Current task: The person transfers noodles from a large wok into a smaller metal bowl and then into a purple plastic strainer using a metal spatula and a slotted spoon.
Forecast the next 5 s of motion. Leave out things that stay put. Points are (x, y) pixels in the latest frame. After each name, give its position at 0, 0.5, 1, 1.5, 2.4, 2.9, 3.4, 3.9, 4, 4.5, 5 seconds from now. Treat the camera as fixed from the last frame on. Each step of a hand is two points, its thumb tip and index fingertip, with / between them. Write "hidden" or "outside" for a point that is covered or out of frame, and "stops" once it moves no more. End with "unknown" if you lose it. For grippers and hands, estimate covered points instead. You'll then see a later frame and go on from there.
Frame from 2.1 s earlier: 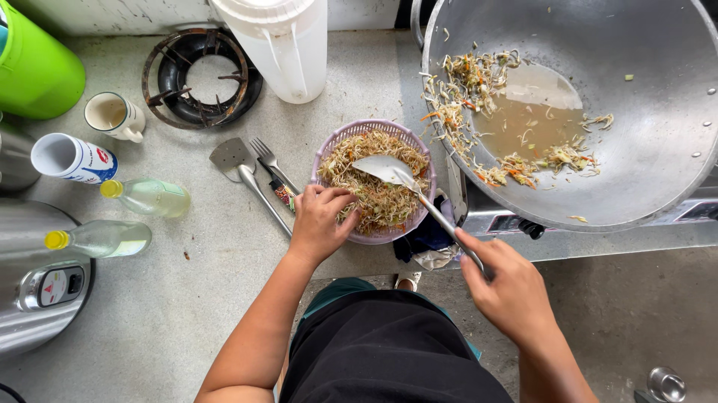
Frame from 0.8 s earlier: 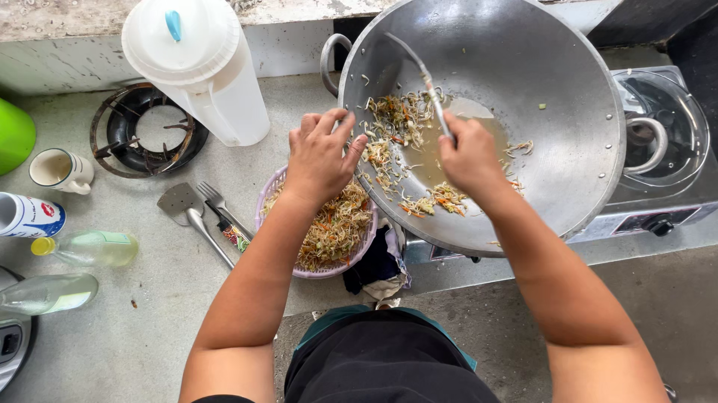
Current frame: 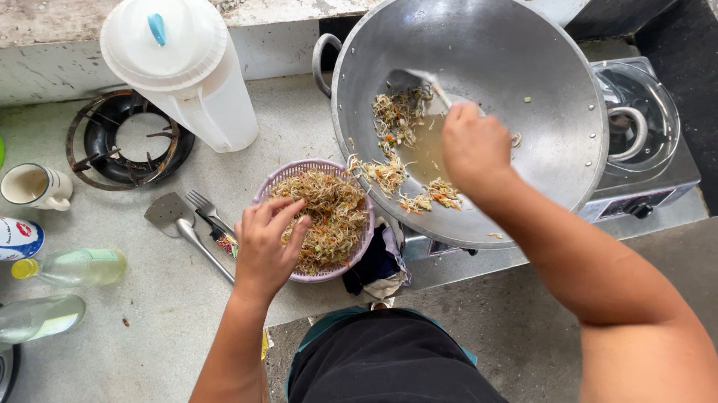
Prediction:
long metal spatula: (438, 92) (472, 98) (450, 184) (556, 107) (570, 160) (516, 142) (521, 149) (559, 128) (552, 141) (468, 143) (456, 126)
stir-fried noodles with vegetables: (398, 123) (409, 173) (409, 176) (416, 173) (416, 173) (400, 164) (399, 172) (399, 172) (399, 172) (419, 181) (407, 168)
left hand: (308, 221)/(300, 203) (290, 244)/(287, 225) (304, 244)/(302, 224) (301, 247)/(299, 226) (285, 252)/(282, 233) (295, 248)/(291, 227) (289, 251)/(283, 233) (330, 217)/(317, 186) (353, 202)/(340, 167) (370, 191)/(353, 168) (369, 176)/(367, 148)
right hand: (463, 139)/(464, 114) (487, 152)/(491, 131) (485, 250)/(480, 217) (598, 143)/(605, 136) (672, 131)/(638, 123) (601, 143)/(577, 123) (592, 133)/(578, 121) (636, 89)/(622, 91) (627, 104)/(614, 110) (525, 110)/(511, 113) (511, 103)/(499, 100)

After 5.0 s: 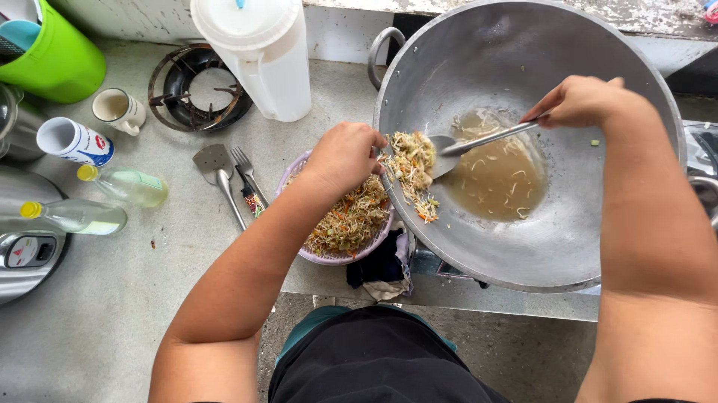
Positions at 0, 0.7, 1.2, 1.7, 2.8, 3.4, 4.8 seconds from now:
long metal spatula: (482, 141) (476, 118) (402, 123) (387, 136) (500, 154) (476, 131) (422, 234)
stir-fried noodles with vegetables: (411, 166) (395, 151) (329, 165) (440, 204) stops
left hand: (381, 171)/(385, 144) (386, 144)/(388, 125) (337, 167)/(338, 146) (328, 185)/(332, 179) (386, 146)/(387, 126) (393, 142)/(393, 128) (329, 211)/(328, 202)
right hand: (542, 127)/(531, 122) (539, 105)/(530, 99) (477, 103)/(463, 101) (446, 119)/(433, 128) (570, 157)/(564, 153) (564, 122)/(538, 115) (467, 275)/(454, 250)

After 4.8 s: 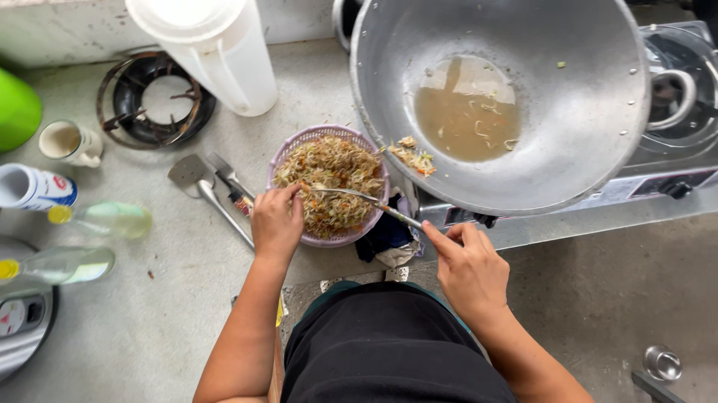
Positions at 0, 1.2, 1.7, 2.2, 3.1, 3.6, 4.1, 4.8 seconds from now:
long metal spatula: (390, 210) (546, 164) (524, 127) (519, 150) (514, 156) (449, 156) (432, 151) (483, 145)
stir-fried noodles with vegetables: (412, 157) (412, 157) (412, 157) (412, 157) (412, 157) (412, 157) (425, 175) (414, 178)
left hand: (299, 198)/(297, 189) (252, 103)/(221, 105) unknown
right hand: (439, 247)/(424, 223) (585, 227)/(594, 202) (612, 161)/(595, 155) (590, 165)/(577, 170) (571, 115)/(581, 114) (504, 123)/(513, 126) (494, 116)/(506, 134) (540, 109)/(540, 110)

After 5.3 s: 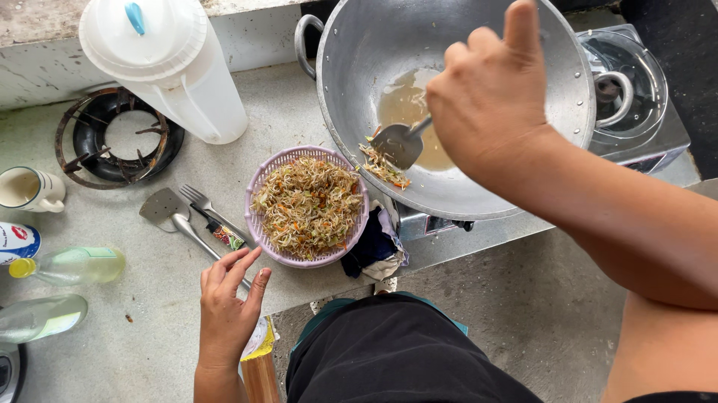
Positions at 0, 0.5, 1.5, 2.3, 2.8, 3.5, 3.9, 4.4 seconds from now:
long metal spatula: (413, 132) (425, 130) (401, 124) (470, 103) (442, 148) (487, 87) (450, 89) (421, 112)
right hand: (466, 93)/(477, 108) (470, 94)/(478, 103) (459, 89)/(470, 106) (525, 74)/(529, 92) (511, 112)/(514, 127) (546, 60)/(547, 58) (504, 46)/(506, 44) (470, 70)/(474, 76)

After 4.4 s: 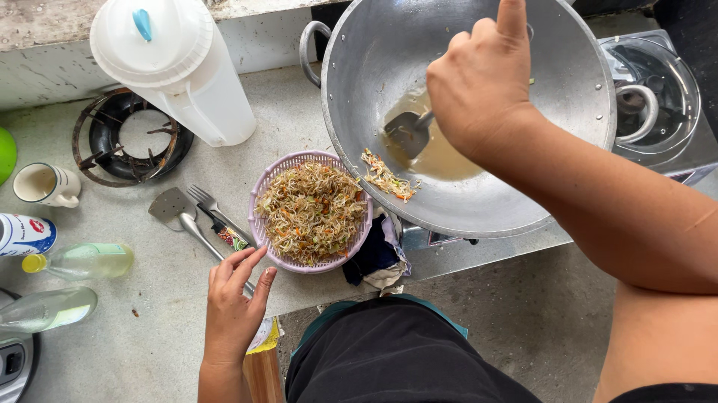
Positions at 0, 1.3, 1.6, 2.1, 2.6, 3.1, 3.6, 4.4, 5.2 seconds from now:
long metal spatula: (420, 124) (425, 155) (433, 142) (452, 155) (420, 124) (348, 168) (391, 166) (427, 145) (373, 133)
stir-fried noodles with vegetables: (387, 177) (385, 189) (374, 193) (373, 196) (326, 183) (247, 239) stops
left hand: (275, 271)/(265, 248) (357, 193)/(348, 165) (356, 205)/(339, 169) (352, 201)/(341, 172) (330, 188)/(326, 161) (295, 207)/(296, 191) (284, 194)/(285, 196) (335, 188)/(329, 171) (331, 184)/(328, 168)
right hand: (470, 84)/(474, 90) (474, 107)/(487, 127) (492, 88)/(488, 95) (510, 125)/(499, 118) (483, 103)/(469, 92) (400, 163)/(412, 167) (449, 242)/(433, 203) (484, 144)/(495, 159) (472, 114)/(472, 110)

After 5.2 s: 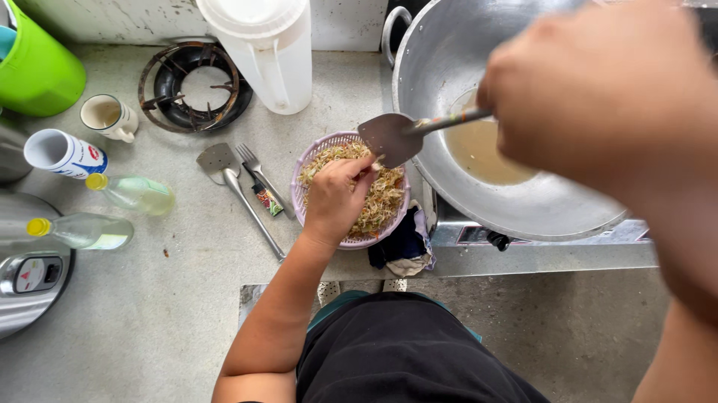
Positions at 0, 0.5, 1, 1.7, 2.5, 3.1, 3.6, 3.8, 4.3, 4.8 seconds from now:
long metal spatula: (432, 124) (412, 192) (407, 190) (418, 172) (398, 190) (432, 184) (501, 147) (561, 175) (535, 212) (535, 212)
purple plastic strainer: (351, 190) (351, 190) (351, 190) (351, 190) (351, 190) (351, 190) (351, 190) (351, 190) (351, 190) (337, 222)
stir-fried noodles with vegetables: (365, 193) (363, 181) (364, 168) (367, 163) (359, 164) (361, 178) (361, 178) (361, 178) (361, 178) (335, 219)
left hand: (375, 175)/(373, 160) (335, 192)/(338, 188) (341, 198)/(338, 189) (337, 197)/(333, 185) (334, 202)/(322, 180) (331, 194)/(322, 179) (341, 195)/(338, 184) (342, 193)/(339, 178) (324, 183)/(319, 163) (274, 206)/(280, 196)
right hand: (533, 112)/(530, 112) (447, 240)/(438, 211) (441, 225)/(429, 203) (454, 211)/(444, 191) (441, 234)/(423, 205) (476, 248)/(467, 216) (529, 238)/(533, 209) (589, 229)/(583, 205) (417, 246)/(425, 229) (383, 241)/(394, 227)

